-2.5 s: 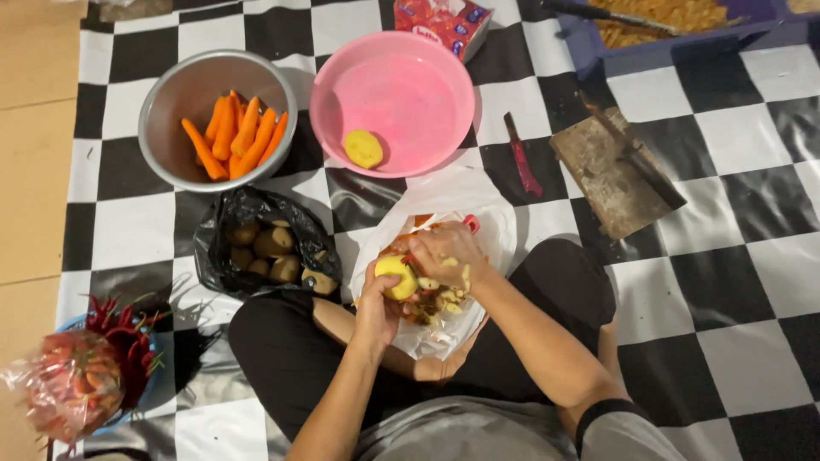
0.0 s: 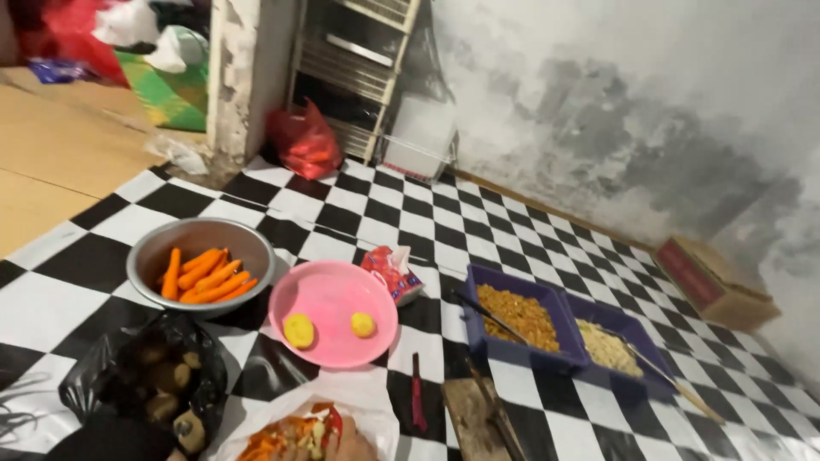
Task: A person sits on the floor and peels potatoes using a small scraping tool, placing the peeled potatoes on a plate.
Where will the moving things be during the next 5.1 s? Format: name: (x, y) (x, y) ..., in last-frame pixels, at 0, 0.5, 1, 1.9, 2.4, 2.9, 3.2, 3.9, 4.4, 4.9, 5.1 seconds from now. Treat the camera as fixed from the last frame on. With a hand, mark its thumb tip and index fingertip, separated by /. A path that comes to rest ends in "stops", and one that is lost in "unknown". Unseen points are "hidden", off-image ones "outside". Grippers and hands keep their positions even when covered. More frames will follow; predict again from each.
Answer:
large oval potato: hidden hidden hidden hidden hidden hidden (121, 376) (236, 428) outside outside outside
red vegetable peeler: (334, 424) (329, 452) outside outside outside (315, 455) (309, 450) outside outside outside outside
right hand: (330, 433)/(336, 420) outside/(333, 442) outside/(342, 460) outside/(312, 443) unknown

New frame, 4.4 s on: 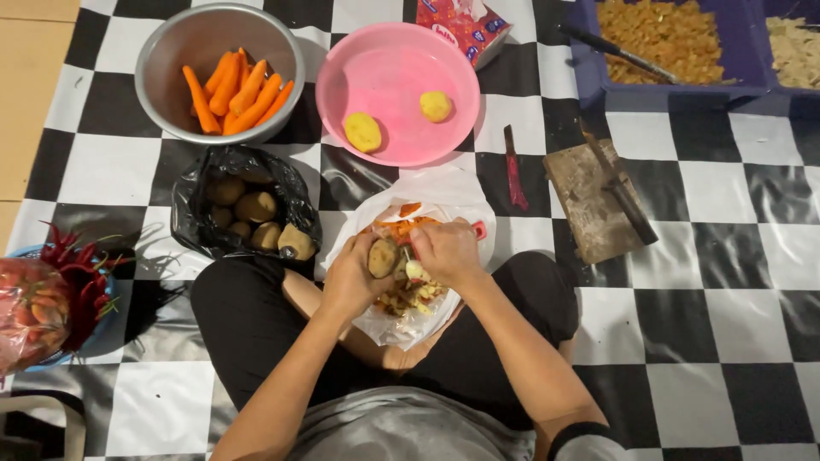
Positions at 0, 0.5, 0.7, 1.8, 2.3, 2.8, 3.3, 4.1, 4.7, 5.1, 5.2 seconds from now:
red vegetable peeler: (439, 243) (424, 237) (445, 230) (424, 240) (440, 233) (429, 232) (434, 242) (432, 229) (444, 239) (438, 240) (432, 244)
left hand: (396, 281)/(381, 240) (385, 286)/(368, 250) (379, 283)/(369, 237) (380, 282)/(370, 244) (384, 277)/(374, 237) (384, 278)/(378, 236) (383, 275)/(361, 239) (382, 283)/(372, 243) (391, 283)/(382, 234) (385, 291)/(378, 237) (394, 288)/(379, 235)
right hand: (410, 231)/(425, 242) (397, 233)/(410, 239) (414, 224)/(429, 236) (396, 236)/(411, 247) (416, 218)/(428, 234) (402, 223)/(414, 239) (408, 225)/(423, 239) (402, 224)/(417, 234) (417, 216)/(430, 237) stops

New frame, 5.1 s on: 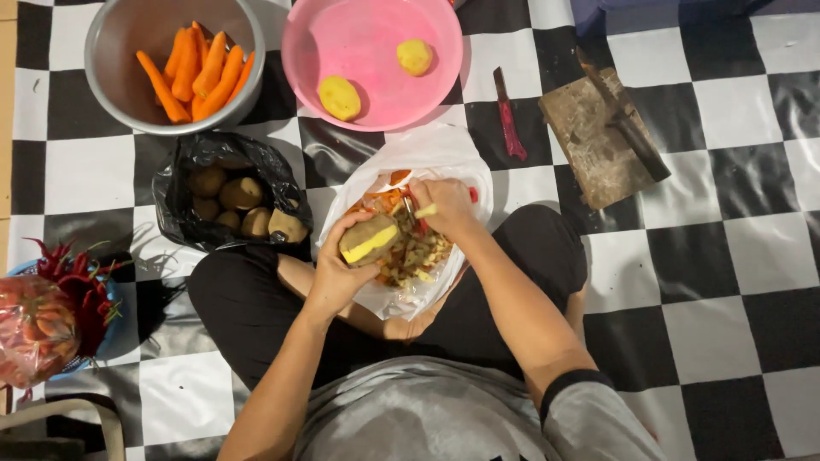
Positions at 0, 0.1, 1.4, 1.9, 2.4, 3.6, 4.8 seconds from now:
red vegetable peeler: (434, 207) (428, 212) (416, 222) (431, 205) (429, 202) (450, 211) (437, 196)
left hand: (378, 266)/(365, 212) (387, 263)/(366, 210) (375, 260)/(364, 217) (381, 260)/(369, 214) (381, 250)/(363, 208) (379, 221)/(356, 213) (392, 247)/(372, 207)
right hand: (411, 182)/(429, 207) (407, 181)/(420, 209) (379, 206)/(402, 221) (397, 197)/(414, 207) (396, 194)/(415, 205) (414, 186)/(433, 206) (410, 187)/(425, 201)

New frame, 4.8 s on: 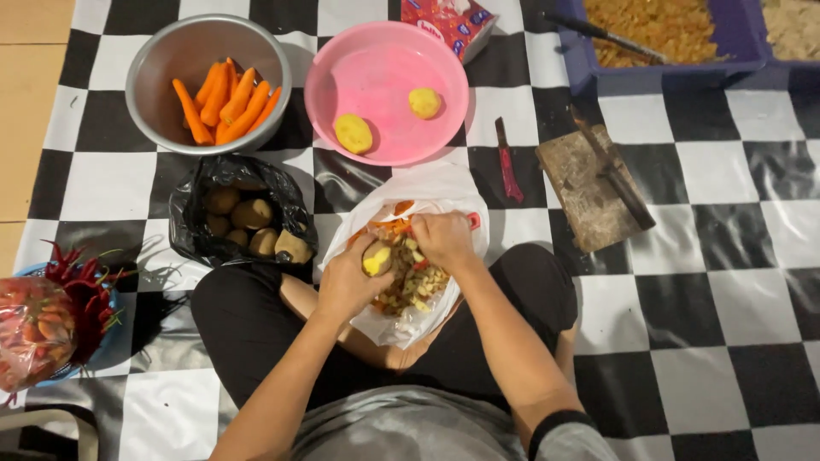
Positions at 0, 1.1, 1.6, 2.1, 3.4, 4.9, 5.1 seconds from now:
red vegetable peeler: (439, 234) (439, 234) (439, 243) (417, 248) (416, 254) (418, 252) (410, 255)
left hand: (395, 279)/(378, 240) (396, 286)/(383, 238) (390, 287)/(375, 237) (394, 275)/(368, 232) (392, 292)/(376, 236) stops
right hand: (414, 224)/(428, 238) (419, 219)/(426, 234) (418, 217)/(429, 233) (400, 217)/(409, 242) (387, 235)/(405, 252) (390, 236)/(408, 252) (384, 235)/(400, 252)

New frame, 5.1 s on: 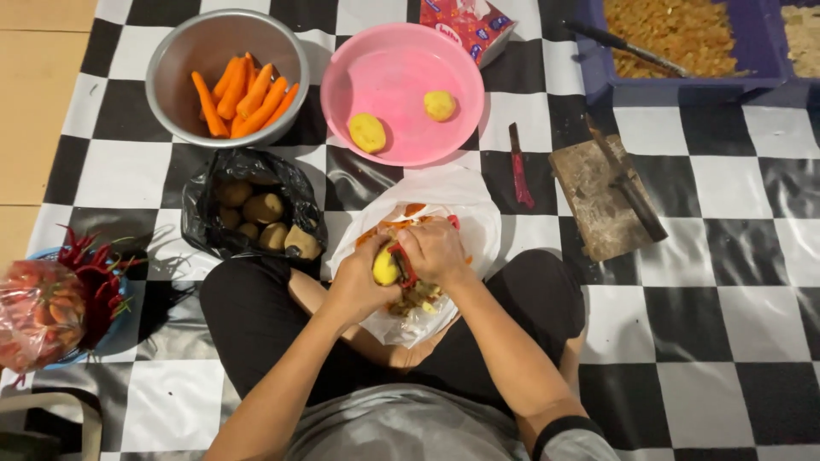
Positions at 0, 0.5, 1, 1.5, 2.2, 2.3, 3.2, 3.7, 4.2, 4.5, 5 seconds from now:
large oval potato: (387, 265) (386, 264) (391, 255) (380, 257) (382, 239) (390, 247) (389, 259) (387, 258) (386, 262) (388, 258) (378, 248)
red vegetable peeler: (422, 250) (421, 246) (434, 242) (453, 235) (428, 244) (431, 246) (451, 235) (426, 247) (425, 250) (442, 243) (432, 241)
left hand: (399, 289)/(387, 236) (399, 286)/(390, 233) (400, 282)/(393, 228) (404, 279)/(387, 224) (399, 249)/(373, 213) (406, 268)/(375, 216) (398, 282)/(390, 236) (398, 280)/(386, 239) (395, 279)/(385, 237) (397, 273)/(385, 232) (406, 275)/(377, 225)
right hand: (397, 229)/(412, 247) (390, 230)/(410, 246) (416, 215)/(429, 235) (430, 211)/(442, 229) (416, 213)/(417, 230) (420, 213)/(419, 230) (428, 215)/(443, 232) (401, 225)/(416, 241) (394, 228)/(414, 246) (421, 216)/(433, 237) (415, 216)/(427, 239)

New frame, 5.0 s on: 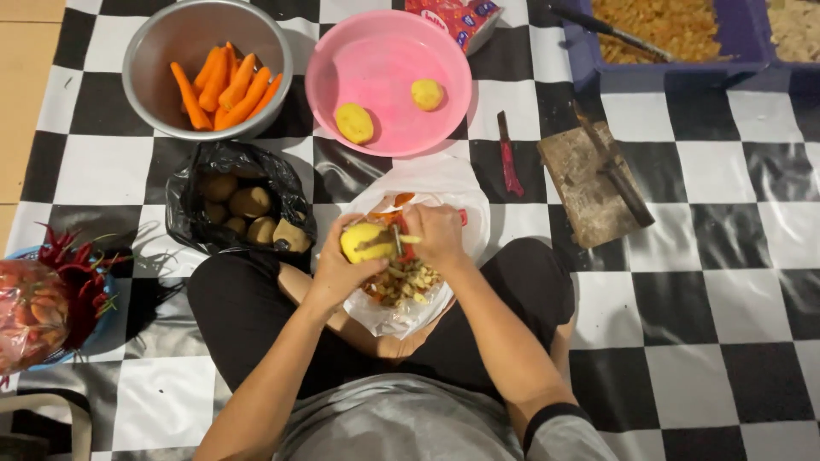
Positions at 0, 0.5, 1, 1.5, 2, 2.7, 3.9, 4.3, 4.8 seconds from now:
large oval potato: (368, 242) (371, 255) (376, 255) (373, 251) (367, 239) (368, 240) (397, 231) (380, 249) (376, 259)
red vegetable peeler: (423, 233) (411, 232) (430, 227) (437, 230) (429, 231) (440, 238) (438, 244) (429, 252) (421, 253)
left hand: (397, 268)/(366, 219) (390, 279)/(369, 235) (396, 277)/(373, 230) (391, 273)/(369, 229) (388, 273)/(361, 226) (375, 266)/(359, 215) (388, 229)/(381, 215) (411, 279)/(384, 220) (399, 282)/(380, 232)
right hand: (405, 209)/(417, 231) (380, 225)/(398, 234) (409, 212)/(421, 228) (419, 208)/(431, 227) (413, 209)/(426, 228) (418, 211)/(426, 222) (435, 199)/(427, 216) (428, 211)/(409, 239) (386, 234)/(410, 247)

